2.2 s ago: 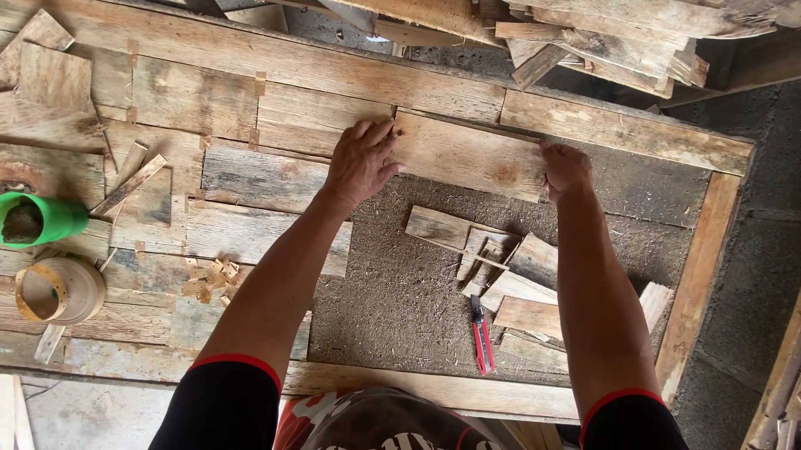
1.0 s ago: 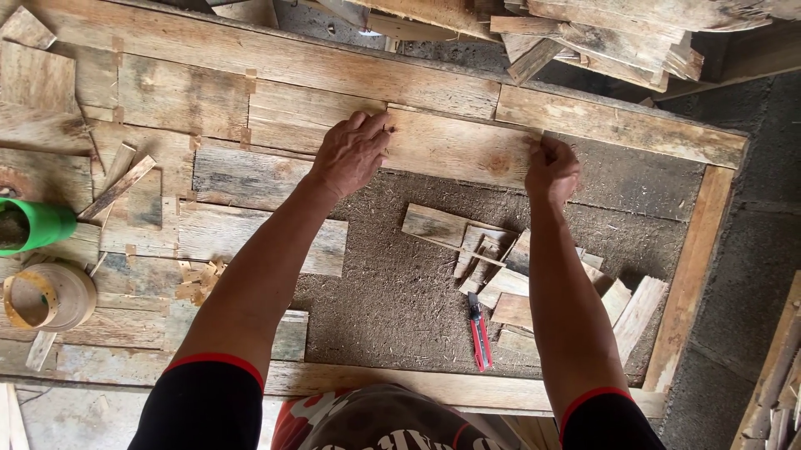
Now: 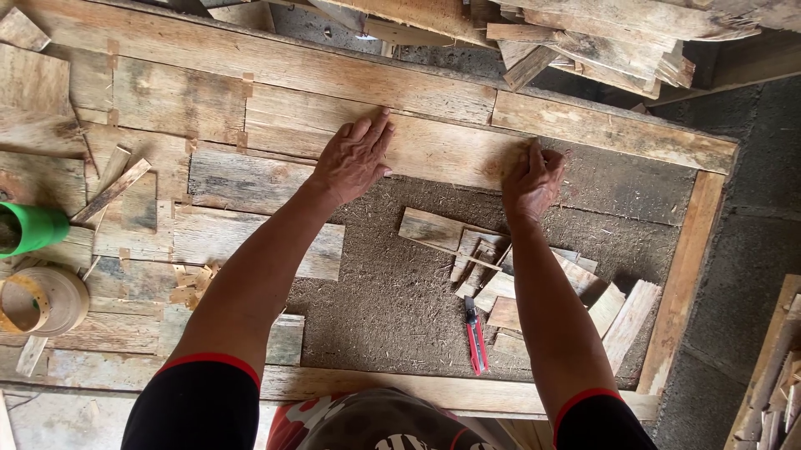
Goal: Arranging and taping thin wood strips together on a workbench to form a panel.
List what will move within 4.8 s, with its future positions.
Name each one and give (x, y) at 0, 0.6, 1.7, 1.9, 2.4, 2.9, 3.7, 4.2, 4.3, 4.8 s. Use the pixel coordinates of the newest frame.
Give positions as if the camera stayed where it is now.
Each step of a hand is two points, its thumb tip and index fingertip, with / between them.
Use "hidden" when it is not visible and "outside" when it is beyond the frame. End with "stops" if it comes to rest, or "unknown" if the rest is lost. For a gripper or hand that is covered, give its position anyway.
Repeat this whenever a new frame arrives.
yellowish wood strip with grey streaks: hidden hidden (498, 280) (498, 280) (498, 280) (529, 303) (415, 316) (377, 303) (372, 301) (345, 251)
short narrow wood strip with grey stain: (431, 229) (431, 229) (431, 229) (431, 229) (431, 229) (431, 229) (431, 229) (438, 226) (437, 227) (432, 264)
small pale wood offcut: (467, 255) (467, 255) (467, 255) (467, 255) (467, 255) (467, 255) (467, 255) (466, 258) (464, 260) (461, 280)
left hand: (387, 170)/(388, 120) (381, 166)/(389, 122) (344, 331)/(345, 317) (363, 371)/(365, 354) (367, 368)/(366, 352) (407, 361)/(404, 346) (380, 322)/(384, 327) (324, 312)/(327, 312) (319, 310)/(322, 310) (283, 253)/(286, 254)
right hand: (527, 149)/(532, 141) (525, 151)/(531, 142) (520, 275)/(528, 259) (533, 304)/(537, 289) (552, 310)/(547, 306) (587, 335)/(578, 331) (456, 326)/(452, 326) (468, 267)/(478, 230) (468, 261)/(477, 225) (459, 290)/(462, 248)

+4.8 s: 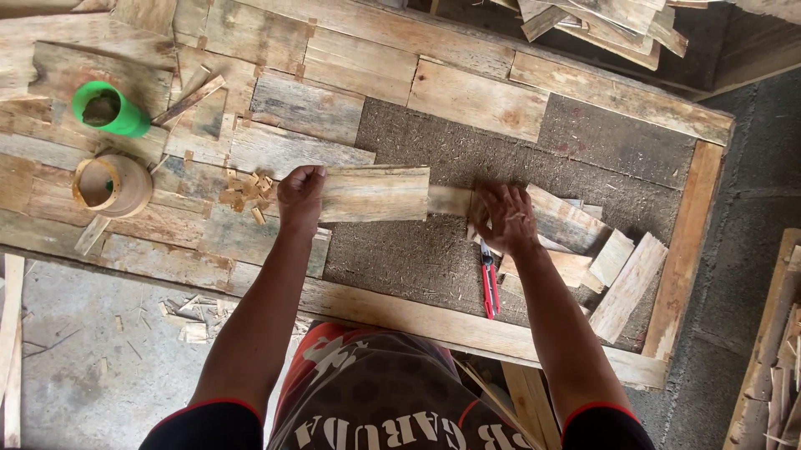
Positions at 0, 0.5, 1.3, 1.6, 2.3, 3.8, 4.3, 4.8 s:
yellowish wood strip with grey streaks: (372, 194) (398, 167) (408, 151) (407, 146) (407, 142) (406, 140) stops
left hand: (323, 169)/(325, 171) (352, 129)/(353, 133) (365, 116)/(367, 119) (365, 113)/(368, 116) (364, 111)/(366, 116) (339, 136)/(347, 132) (348, 136)/(359, 126) (348, 138)/(359, 127)
right hand: (475, 225)/(480, 185) (470, 144)/(454, 153) (466, 132)/(460, 149) (461, 129)/(458, 139) (459, 128)/(456, 137) (462, 131)/(461, 140) stops

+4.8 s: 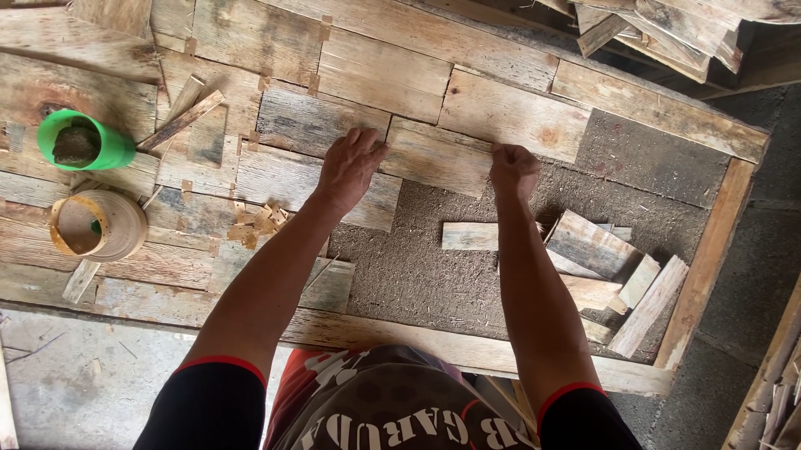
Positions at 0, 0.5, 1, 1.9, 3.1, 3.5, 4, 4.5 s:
green plastic cup with sponge: (84, 141) (84, 141) (84, 141) (84, 141) (84, 141) (84, 141) (118, 113) (235, 134)
left hand: (375, 156)/(388, 145) (377, 156)/(389, 146) (375, 154)/(389, 145) (362, 151)/(379, 135) (316, 323)/(311, 321) (206, 222)/(192, 218) (154, 116)/(43, 85) (273, 148)/(178, 98)
right hand: (495, 145)/(497, 150) (498, 148)/(501, 149) (496, 154)/(499, 150) (503, 161)/(501, 155) (478, 303)/(471, 293) (433, 298)/(430, 287) (365, 270)/(364, 262) (375, 275)/(373, 266)

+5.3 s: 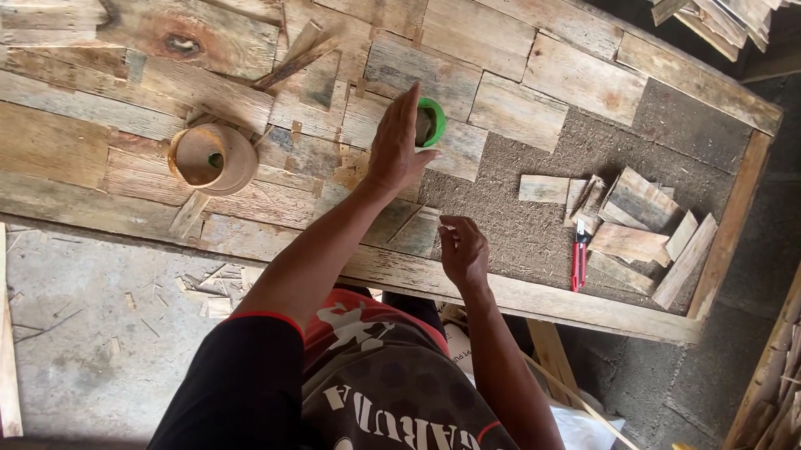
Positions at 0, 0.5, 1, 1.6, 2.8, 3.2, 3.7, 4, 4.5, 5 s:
small piece of brown paper tape: hidden hidden hidden (414, 168) (436, 128) (430, 127) (435, 127) (429, 121) (427, 118) (405, 113)
left hand: (440, 154)/(414, 84) (318, 185)/(322, 181) (355, 196)/(355, 188) (410, 163)/(410, 152) (420, 114)/(388, 99) (420, 122)/(409, 101) (426, 120)/(412, 95) (421, 116)/(415, 90) (414, 117)/(401, 98) (409, 120)/(384, 87)
right hand: (443, 227)/(441, 222) (380, 188)/(377, 188) (388, 191)/(387, 192) (422, 168)/(424, 170) (444, 131)/(450, 141) (442, 130)/(447, 134) (445, 127)/(450, 127) (440, 155)/(427, 117) (444, 128)/(443, 126) (421, 111)/(421, 111)

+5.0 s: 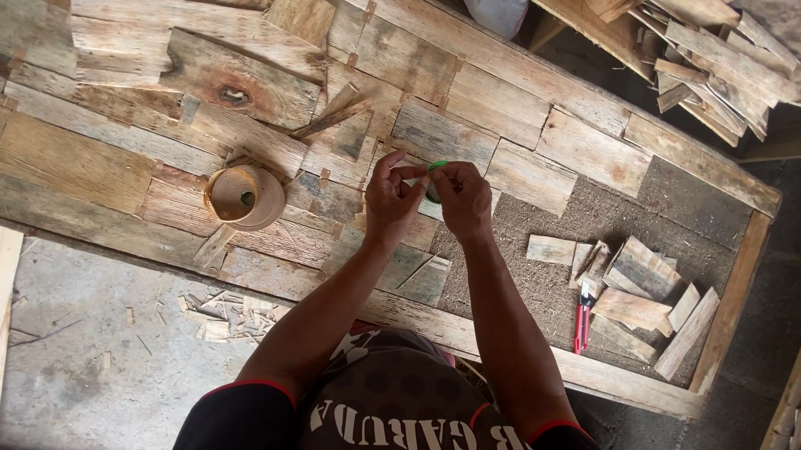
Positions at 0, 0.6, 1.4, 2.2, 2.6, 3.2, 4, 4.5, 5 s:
small piece of brown paper tape: (422, 174) (406, 166) (438, 189) (444, 195) (441, 194) (426, 174) (375, 154) stops
left hand: (425, 181)/(405, 151) (404, 170)/(394, 157) (430, 185)/(419, 160) (447, 190)/(432, 164) (438, 188)/(432, 163) (419, 173)/(407, 158) (386, 199)/(371, 181) (387, 198)/(374, 173) (389, 195)/(375, 172)
right hand: (437, 173)/(436, 173) (418, 178)/(413, 165) (445, 191)/(451, 195) (455, 197)/(459, 202) (460, 206)/(455, 188) (434, 174)/(436, 171) (382, 147)/(382, 146) stops

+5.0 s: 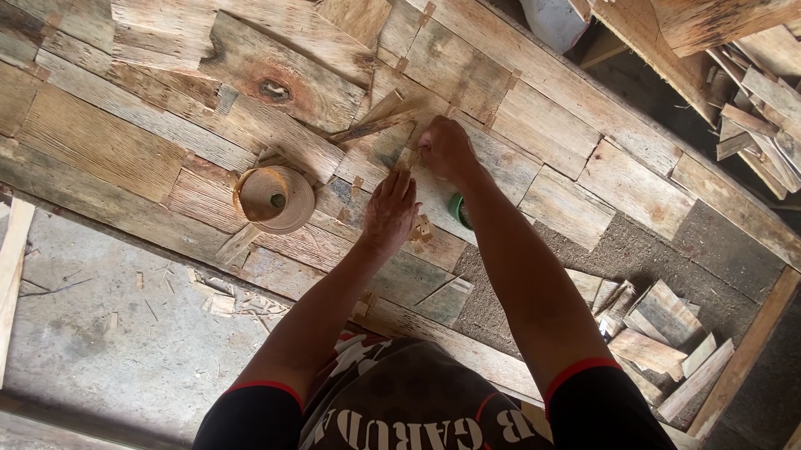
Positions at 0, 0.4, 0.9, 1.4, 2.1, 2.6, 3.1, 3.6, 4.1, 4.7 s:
left hand: (420, 205)/(409, 179) (423, 203)/(412, 176) (423, 201)/(412, 177) (423, 201)/(413, 167) (424, 202)/(411, 166) (425, 201)/(412, 165) (426, 202)/(413, 166) (416, 187)/(411, 168) (373, 230)/(369, 219) (360, 260)/(356, 250)
right hand: (424, 149)/(423, 151) (424, 149)/(422, 149) (424, 149)/(422, 148) (421, 151)/(421, 150) (418, 144)/(435, 138) (418, 140)/(440, 133) (415, 144)/(440, 135) (411, 162)/(437, 135) (446, 153)/(454, 139) (422, 249)/(421, 241)

